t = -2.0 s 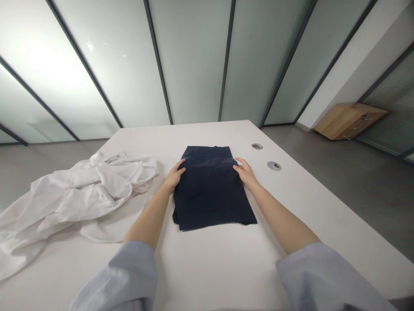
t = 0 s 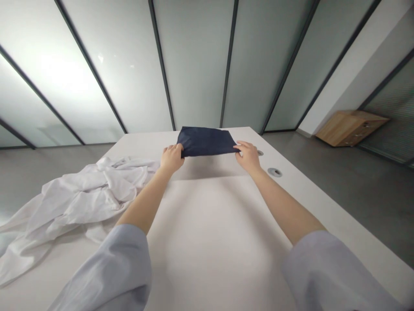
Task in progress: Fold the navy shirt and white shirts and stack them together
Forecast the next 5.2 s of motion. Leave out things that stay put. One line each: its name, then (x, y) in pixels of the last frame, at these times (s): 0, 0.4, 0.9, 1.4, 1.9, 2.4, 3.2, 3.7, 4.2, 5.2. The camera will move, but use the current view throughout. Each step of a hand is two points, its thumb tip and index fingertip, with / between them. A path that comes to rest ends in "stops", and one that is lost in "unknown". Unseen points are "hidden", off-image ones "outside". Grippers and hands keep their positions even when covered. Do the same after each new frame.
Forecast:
navy shirt: (207, 143) (207, 171) (207, 171) (207, 172) (206, 175) (205, 177) (204, 176) (203, 174) (203, 174) (272, 159)
left hand: (183, 158)/(184, 152) (184, 189)/(188, 178) (184, 180)/(185, 176) (185, 183)/(188, 179) (179, 171)/(182, 171) (178, 172)/(176, 172) (194, 189)/(196, 173) (185, 183)/(184, 169) (182, 180)/(176, 169) (182, 181)/(179, 174)
right hand: (236, 155)/(231, 151) (235, 184)/(228, 180) (234, 179)/(228, 176) (233, 182)/(227, 179) (234, 171)/(237, 177) (233, 173)/(233, 175) (217, 187)/(218, 174) (218, 185)/(220, 175) (219, 186)/(218, 174) (273, 170)/(285, 170)

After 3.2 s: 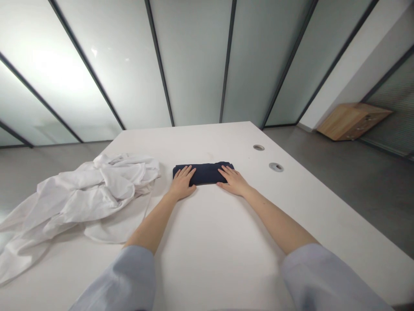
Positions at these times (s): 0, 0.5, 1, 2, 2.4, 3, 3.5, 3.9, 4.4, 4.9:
navy shirt: (204, 173) (203, 171) (203, 171) (273, 154) (274, 155) (276, 158) stops
left hand: (194, 185)/(196, 169) (184, 179)/(183, 166) (182, 177)/(176, 166) (182, 178)/(179, 170) (182, 178)/(180, 171) (183, 179)/(181, 173) (182, 178)/(181, 173) (183, 179)/(181, 174) (184, 179)/(182, 174) (150, 188)/(136, 170)
right hand: (217, 183)/(218, 170) (219, 181)/(220, 171) (219, 183)/(218, 170) (274, 165)/(286, 165) (275, 163)/(284, 158) (239, 175)/(241, 166) (229, 174)/(238, 167) (230, 175)/(229, 171) stops

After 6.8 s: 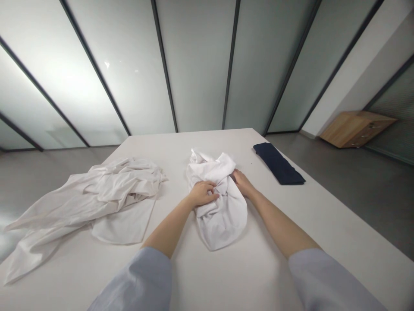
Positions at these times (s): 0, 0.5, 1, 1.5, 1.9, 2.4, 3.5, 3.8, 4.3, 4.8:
white button-up shirt: (217, 194) (215, 190) (212, 181) (215, 184) (215, 183) (217, 182) (216, 185) (218, 185) (219, 183) (219, 173)
left hand: (218, 196)/(214, 197) (210, 191)/(210, 178) (189, 180)/(191, 176) (204, 185)/(201, 177) (194, 181)/(191, 174) (195, 182)/(192, 173) (190, 180)/(191, 170) (203, 190)/(214, 182) (211, 187)/(206, 174) (197, 182)/(193, 176)
right hand: (227, 180)/(225, 171) (228, 183)/(224, 176) (260, 169)/(251, 166) (230, 182)/(227, 179) (239, 175)/(238, 172) (244, 175)/(240, 171) (250, 168)/(244, 166) (225, 182)/(222, 170) (228, 175)/(229, 180) unknown

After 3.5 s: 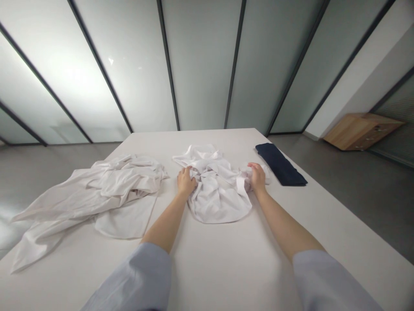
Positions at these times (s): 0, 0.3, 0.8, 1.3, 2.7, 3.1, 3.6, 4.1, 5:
white button-up shirt: (217, 184) (219, 184) (220, 182) (221, 172) (220, 170) (221, 172) (220, 179) (225, 174) (219, 175)
left hand: (192, 179)/(192, 168) (205, 189)/(215, 181) (212, 185)/(208, 172) (198, 181)/(194, 174) (205, 187)/(211, 175) (209, 188)/(208, 175) (212, 191)/(213, 181) (218, 193)/(222, 190) (206, 184)/(201, 178)
right hand: (251, 168)/(246, 166) (226, 181)/(224, 169) (230, 175)/(230, 180) unknown

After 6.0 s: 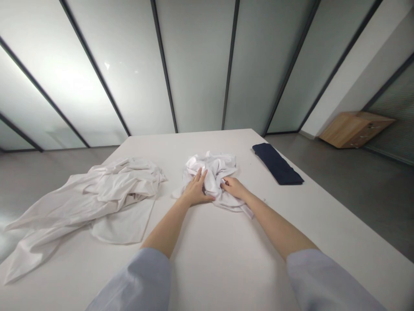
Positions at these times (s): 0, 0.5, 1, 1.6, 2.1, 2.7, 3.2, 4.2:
white button-up shirt: (215, 176) (214, 173) (218, 169) (222, 170) (221, 169) (217, 170) stops
left hand: (213, 199)/(208, 172) (183, 169)/(190, 168) (202, 184)/(192, 170) (198, 173)/(202, 176) (197, 178)/(196, 174) (194, 178)/(193, 177) (202, 182)/(197, 177) (191, 171)/(193, 176)
right hand: (221, 184)/(220, 185) (250, 167)/(249, 168) (240, 172)/(240, 171) (217, 185)/(216, 176) (236, 169)/(234, 169) (226, 186)/(221, 179) (233, 168)/(231, 172) (238, 170)/(237, 167)

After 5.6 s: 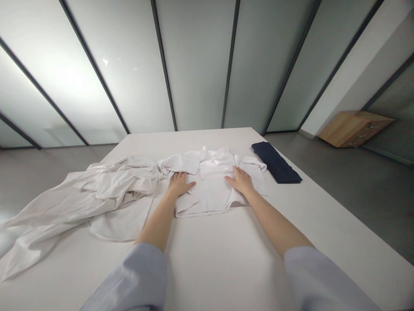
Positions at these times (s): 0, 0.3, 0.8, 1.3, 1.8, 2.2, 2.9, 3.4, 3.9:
white button-up shirt: (213, 181) (212, 184) (216, 195) (213, 196) (212, 191) (210, 193) (215, 200) stops
left hand: (195, 183)/(188, 174) (197, 196)/(193, 176) (194, 218)/(200, 190) (202, 185)/(196, 175) (198, 186)/(191, 174) (185, 207)/(183, 184) (201, 185)/(195, 175) stops
right hand: (227, 176)/(233, 167) (237, 168)/(237, 170) (238, 166)/(239, 164) (218, 181)/(223, 175) (221, 173)/(220, 167) (226, 176)/(225, 170) (228, 185)/(229, 175) stops

